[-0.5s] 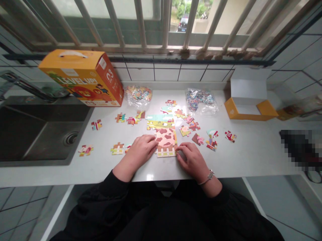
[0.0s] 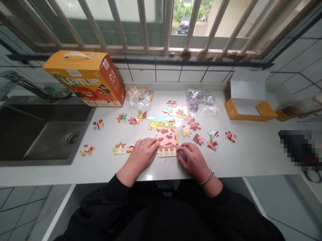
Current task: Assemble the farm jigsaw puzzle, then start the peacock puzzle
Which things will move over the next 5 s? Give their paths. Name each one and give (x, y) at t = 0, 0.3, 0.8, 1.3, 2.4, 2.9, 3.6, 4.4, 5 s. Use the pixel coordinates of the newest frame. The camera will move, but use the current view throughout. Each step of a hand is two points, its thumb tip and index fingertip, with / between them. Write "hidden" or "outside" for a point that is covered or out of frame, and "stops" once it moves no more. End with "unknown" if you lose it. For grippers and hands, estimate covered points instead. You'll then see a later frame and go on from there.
cow-head puzzle piece: (88, 150) (88, 150) (88, 150) (88, 150) (90, 151) (94, 148) (155, 131) (154, 134) (155, 135)
left hand: (157, 149)/(160, 144) (157, 153)/(161, 143) (160, 155)/(163, 145) (166, 166)/(164, 149) (98, 154)/(87, 150) (96, 152)/(86, 150) (155, 130)/(157, 130) (154, 134)/(153, 133) (156, 136)/(156, 136)
right hand: (180, 154)/(177, 152) (178, 158)/(174, 150) (177, 161)/(172, 153) (177, 163)/(174, 160) (178, 162)/(178, 162) (179, 161)/(179, 160) (180, 158)/(179, 159) stops

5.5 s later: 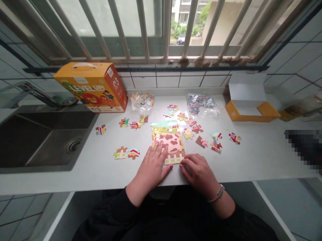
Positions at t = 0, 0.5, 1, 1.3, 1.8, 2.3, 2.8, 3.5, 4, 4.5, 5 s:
white-fence puzzle piece: (120, 153) (120, 153) (120, 153) (122, 154) (121, 161) (158, 161) (158, 160) (161, 160) (159, 160) stops
left hand: (170, 165)/(168, 147) (165, 165)/(171, 157) (144, 175)/(150, 171) (124, 160)/(121, 148) (122, 163)/(117, 162) (157, 160)/(155, 159) (157, 159)/(155, 157) (165, 168)/(167, 160) (164, 170)/(167, 164) (163, 172)/(168, 169) (150, 146)/(153, 143)
right hand: (182, 166)/(182, 167) (182, 169)/(185, 174) (183, 170)/(186, 174) (183, 170)/(186, 174) (183, 170)/(187, 175) (184, 169)/(188, 175) (184, 169)/(188, 175) (185, 169)/(184, 171) (182, 171)/(178, 169) (182, 170)/(177, 162) (180, 169)/(176, 162)

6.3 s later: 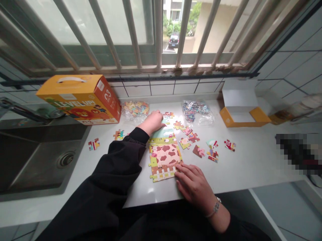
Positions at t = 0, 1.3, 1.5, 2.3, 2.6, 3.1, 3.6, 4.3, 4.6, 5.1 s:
sky puzzle piece with cloud and roof tip: (166, 121) (142, 139) (142, 139) (145, 138) (146, 137) (145, 138) (146, 142) (148, 145) stops
partly assembled farm puzzle with cow: (166, 153) (166, 153) (166, 153) (166, 153) (166, 153) (166, 153) (169, 161) (173, 165) stops
left hand: (166, 126)/(163, 122) (137, 135)/(138, 137) (132, 133)/(134, 135) (147, 141)/(148, 140) (147, 141)/(149, 141) (148, 148)/(150, 140) (158, 160)/(156, 145) (160, 162)/(159, 149) (161, 168)/(159, 153) (165, 171)/(163, 156)
right hand: (180, 182)/(175, 175) (182, 182)/(176, 176) (181, 182)/(175, 176) (182, 182)/(175, 176) (182, 182)/(175, 175) (181, 182)/(176, 175) (183, 190)/(179, 187) (190, 167)/(186, 157) (192, 161)/(189, 151) (214, 146)/(216, 141)

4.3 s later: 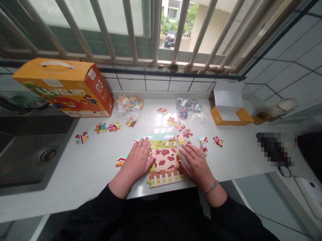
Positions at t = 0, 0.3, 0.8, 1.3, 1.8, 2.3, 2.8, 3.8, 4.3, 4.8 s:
barn roof peak puzzle piece: (121, 162) (121, 162) (121, 162) (124, 161) (120, 160) (121, 158) (123, 156) (133, 142) stops
sky corner puzzle piece with roof edge: (202, 140) (202, 140) (202, 139) (204, 139) (204, 139) (204, 139) (178, 156) (173, 163) stops
left hand: (152, 157)/(151, 143) (152, 163)/(151, 148) (156, 165)/(154, 151) (129, 164)/(126, 151) (121, 164)/(118, 154) (123, 161)/(120, 155) (124, 160)/(123, 151) (136, 146)/(138, 143) (137, 148)/(139, 145) (171, 169)/(172, 162)
right hand: (181, 161)/(177, 151) (183, 155)/(180, 146) (203, 142)/(205, 138) (203, 142)/(205, 137) (202, 143)/(207, 134) (206, 140)/(208, 138) (182, 159)/(183, 153) (177, 164)/(177, 158) (177, 164)/(177, 155) (176, 166)/(175, 158)

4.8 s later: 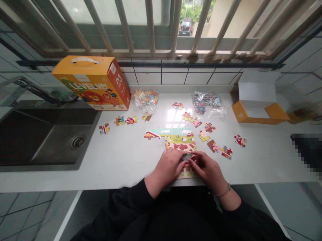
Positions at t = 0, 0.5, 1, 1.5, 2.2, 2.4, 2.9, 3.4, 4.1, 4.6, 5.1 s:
sky corner puzzle piece with roof edge: (187, 157) (138, 133) (139, 133) stops
teal and brown puzzle piece: (120, 120) (120, 120) (120, 120) (120, 120) (120, 120) (120, 120) (120, 120) (118, 123) (122, 137) stops
red, yellow and blue puzzle piece: (227, 153) (227, 153) (227, 153) (227, 153) (227, 153) (227, 153) (227, 153) (227, 153) (227, 153) (228, 150) (232, 148)
left hand: (187, 164)/(188, 157) (139, 132)/(141, 129) (142, 132)/(142, 129) (145, 132)/(141, 129) (130, 136)/(127, 133) (119, 135)/(115, 131) (113, 128)/(107, 119) (122, 126)/(119, 119) (128, 137)/(123, 134) (171, 174)/(173, 159) (173, 174)/(175, 159)
right hand: (191, 161)/(191, 153) (192, 161)/(190, 154) (192, 161)/(189, 155) (192, 161)/(189, 155) (192, 161)/(190, 156) (192, 161)/(190, 157) (192, 161)/(189, 157) (192, 161)/(189, 157) (199, 160)/(196, 158) (226, 154)/(228, 144) (227, 149)/(230, 142)

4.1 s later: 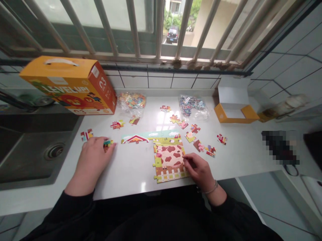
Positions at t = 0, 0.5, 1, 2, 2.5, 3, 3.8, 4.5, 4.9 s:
red barn-window puzzle piece: (222, 139) (222, 139) (222, 139) (224, 140) (219, 139) (211, 135) (203, 133) stops
left hand: (114, 143)/(109, 141) (160, 178)/(162, 162) (162, 178)/(164, 162) (163, 178)/(162, 163) (163, 178)/(162, 164) (163, 178)/(161, 164) (155, 160)/(155, 153) (151, 156)/(147, 145) (151, 157)/(149, 148)
right hand: (186, 161)/(183, 160) (211, 153)/(212, 144) (212, 148)/(214, 142) (224, 144)/(227, 139) (218, 143)/(222, 140) (210, 139)/(213, 138) (205, 138)/(205, 137) stops

